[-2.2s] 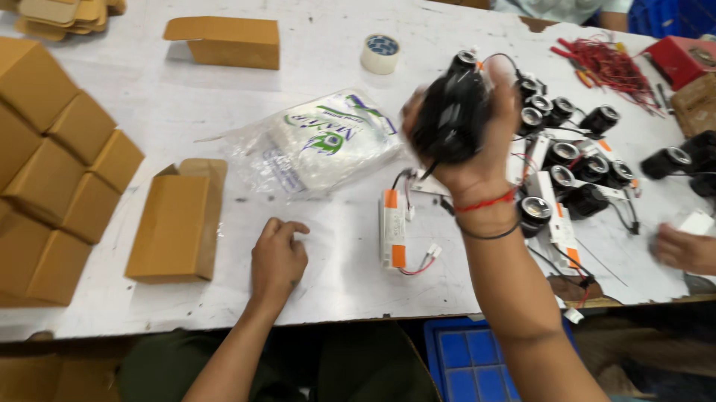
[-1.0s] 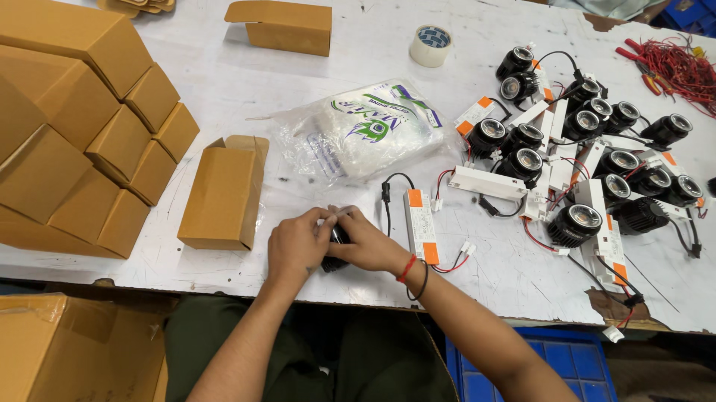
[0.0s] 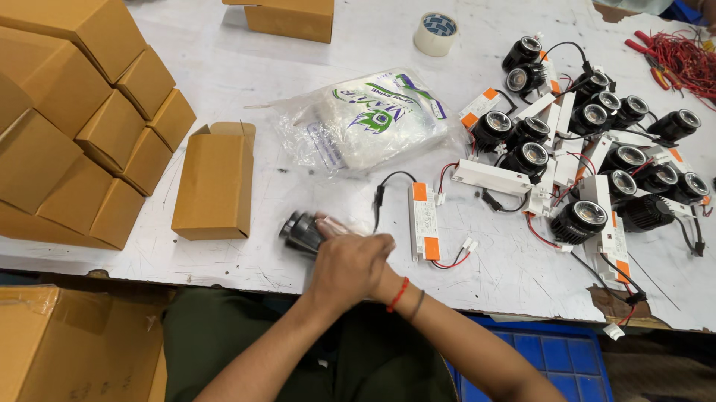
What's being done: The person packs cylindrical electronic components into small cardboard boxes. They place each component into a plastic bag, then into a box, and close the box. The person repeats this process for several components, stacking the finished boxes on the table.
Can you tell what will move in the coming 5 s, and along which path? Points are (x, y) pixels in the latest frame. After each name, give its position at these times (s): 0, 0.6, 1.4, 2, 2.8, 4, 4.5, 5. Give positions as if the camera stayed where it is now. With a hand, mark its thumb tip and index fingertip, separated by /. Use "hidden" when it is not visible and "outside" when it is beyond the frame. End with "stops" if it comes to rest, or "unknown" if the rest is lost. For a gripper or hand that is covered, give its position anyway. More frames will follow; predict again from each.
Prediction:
black cylindrical LED lamp: (304, 233) (343, 231) (361, 244) (415, 250) (476, 207) (335, 292) (360, 119) (375, 161)
white and orange LED driver: (424, 221) (424, 221) (424, 221) (447, 204) (438, 211) (473, 286) (514, 81) hidden
small clear plastic bag: (341, 212) (353, 225) (361, 242) (414, 250) (485, 207) (338, 275) (358, 65) (373, 145)
small brown cardboard box: (215, 183) (215, 183) (229, 184) (303, 210) (344, 200) (410, 215) stops
left hand: (384, 247)/(387, 241) (337, 266)/(305, 194) (260, 192)/(191, 148) (336, 217)/(290, 174) (357, 236)/(325, 200) (336, 274)/(333, 250) (368, 67)/(344, 35) (383, 128)/(374, 121)
right hand: (340, 255)/(328, 229) (387, 241)/(409, 202) (389, 251)/(374, 223) (443, 256)/(442, 238) (514, 206)/(499, 188) (470, 293)/(471, 258) (478, 88)/(500, 18) (396, 168)/(400, 144)

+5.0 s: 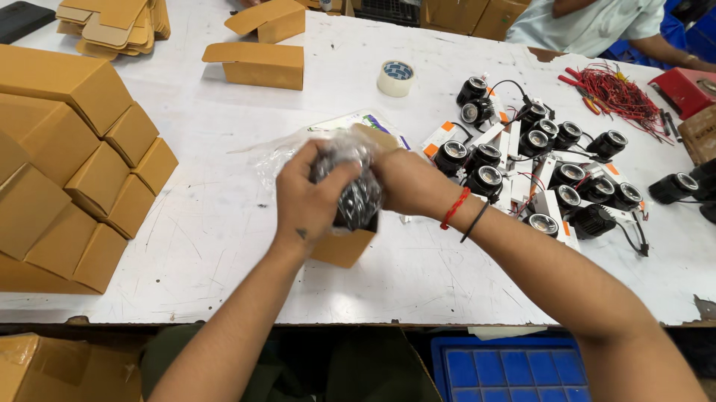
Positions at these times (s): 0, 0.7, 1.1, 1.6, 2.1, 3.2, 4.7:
black cylindrical LED lamp: (350, 192) (344, 235) (372, 219) (350, 211) (354, 212) (321, 218) (296, 210)
small clear plastic bag: (348, 179) (342, 219) (366, 208) (347, 201) (351, 203) (317, 208) (286, 199)
left hand: (354, 163)/(347, 157) (336, 195)/(337, 184) (348, 178)/(338, 166) (326, 169)/(317, 156) (331, 171)/(324, 158) (300, 174)/(293, 161) (252, 194)/(238, 185)
right hand: (373, 196)/(375, 174) (368, 236)/(352, 217) (363, 238)/(350, 206) (355, 231)/(328, 207) (326, 243)/(315, 212) (307, 251)/(291, 217) (343, 226)/(339, 222)

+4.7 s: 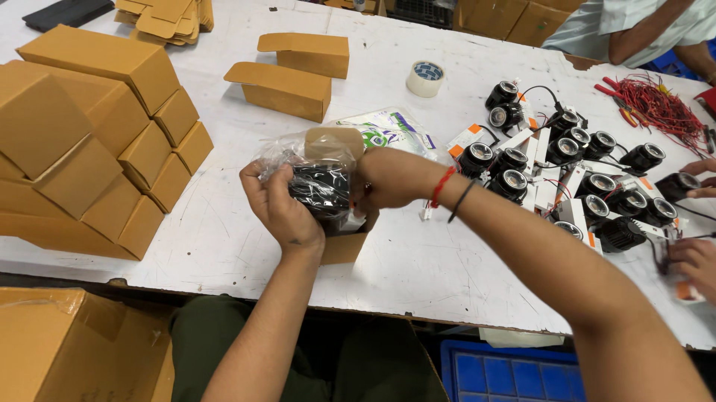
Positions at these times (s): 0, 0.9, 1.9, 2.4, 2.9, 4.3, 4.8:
black cylindrical LED lamp: (321, 190) (355, 185) (353, 190) (338, 196) (340, 201) (360, 233) (368, 216)
white and orange LED driver: hidden (362, 206) (366, 192) hidden hidden hidden (397, 229)
small clear plastic bag: (313, 179) (349, 151) (356, 186) (343, 191) (343, 197) (364, 215) (369, 209)
small brown cardboard box: (341, 229) (341, 229) (341, 229) (341, 229) (341, 229) (398, 231) (379, 212)
left hand: (284, 170)/(272, 161) (347, 158)/(341, 137) (342, 208)/(345, 172) (317, 194)/(342, 177) (313, 201)/(336, 186) (363, 256)/(334, 189) (389, 270)/(355, 212)
right hand: (363, 209)/(360, 205) (368, 190)/(370, 181) (376, 177)/(375, 164) (377, 175)/(372, 170) (375, 177)/(370, 177) (392, 236)/(382, 213) (403, 220)/(415, 214)

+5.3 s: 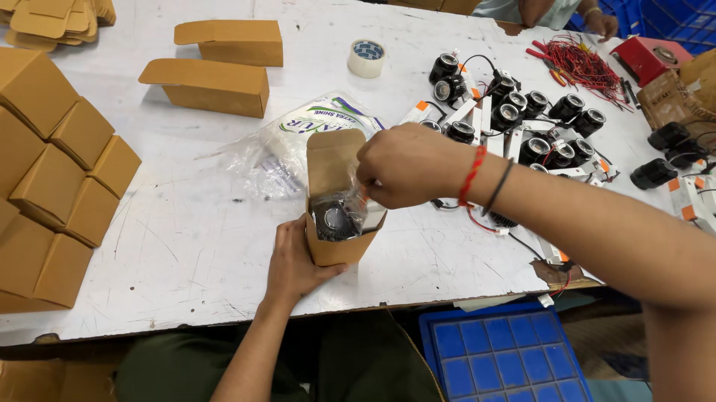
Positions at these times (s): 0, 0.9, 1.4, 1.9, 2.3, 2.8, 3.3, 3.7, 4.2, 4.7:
small brown cardboard box: (341, 223) (337, 205) (346, 220) (349, 220) (349, 221) (338, 215) (340, 200) (343, 215) (344, 224) (345, 227)
left hand: (348, 269)/(310, 211) (330, 231)/(303, 188) (301, 228)/(299, 188) (301, 217)/(312, 194) (302, 218)/(315, 197) (304, 219)/(316, 196) (306, 221)/(310, 191) (305, 221)/(308, 191) (330, 220)/(330, 203) (349, 262)/(323, 198)
right hand: (376, 191)/(384, 189) (358, 234)/(351, 234) (423, 161)/(413, 141) (394, 171)/(371, 149) (384, 171)/(372, 156) (349, 214)/(346, 208) (342, 235)/(341, 235) (411, 178)/(397, 169) (361, 215)/(358, 197) (380, 233)/(365, 215)

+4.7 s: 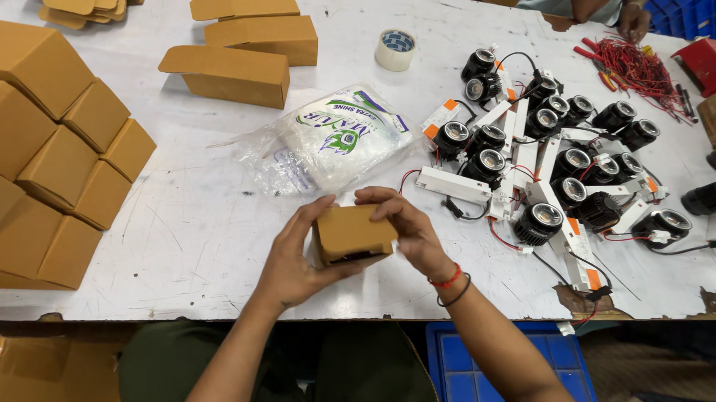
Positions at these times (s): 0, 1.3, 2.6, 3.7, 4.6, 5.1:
small brown cardboard box: (354, 236) (324, 248) (354, 248) (359, 241) outside (29, 71)
right hand: (390, 245)/(376, 224) (378, 286)/(376, 263) (377, 269)/(363, 252) (395, 223)/(370, 174) (34, 6)/(48, 31) (137, 70)/(160, 43)

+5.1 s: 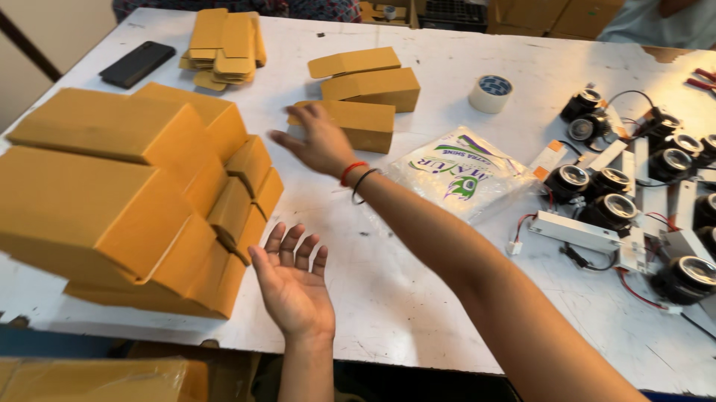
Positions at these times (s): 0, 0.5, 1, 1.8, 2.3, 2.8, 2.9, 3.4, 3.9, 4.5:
small brown cardboard box: (356, 125) (337, 144) (397, 263) (341, 264) (318, 262) stops
printed pack of plastic bags: (459, 179) (459, 179) (459, 179) (459, 179) (459, 179) (458, 181) (460, 185) (482, 195) (490, 192) (492, 193)
white and orange LED driver: (574, 232) (574, 232) (574, 232) (548, 283) (573, 260) stops
left hand: (252, 250)/(285, 228) (292, 245)/(310, 232) (409, 295)/(400, 233) (418, 293)/(416, 265) (446, 308)/(445, 301) (430, 294)/(428, 289) (433, 296)/(431, 290) (505, 315)/(491, 272) (518, 265)/(482, 215) (511, 284)/(480, 228)
right hand: (277, 136)/(290, 111) (357, 156)/(375, 128) (467, 332)/(461, 296) (537, 308)/(525, 289) (460, 277)/(443, 250) (420, 202)/(433, 200) (436, 215)/(442, 219) (481, 219)/(480, 215) (489, 218)/(488, 212) (530, 248)/(520, 248)

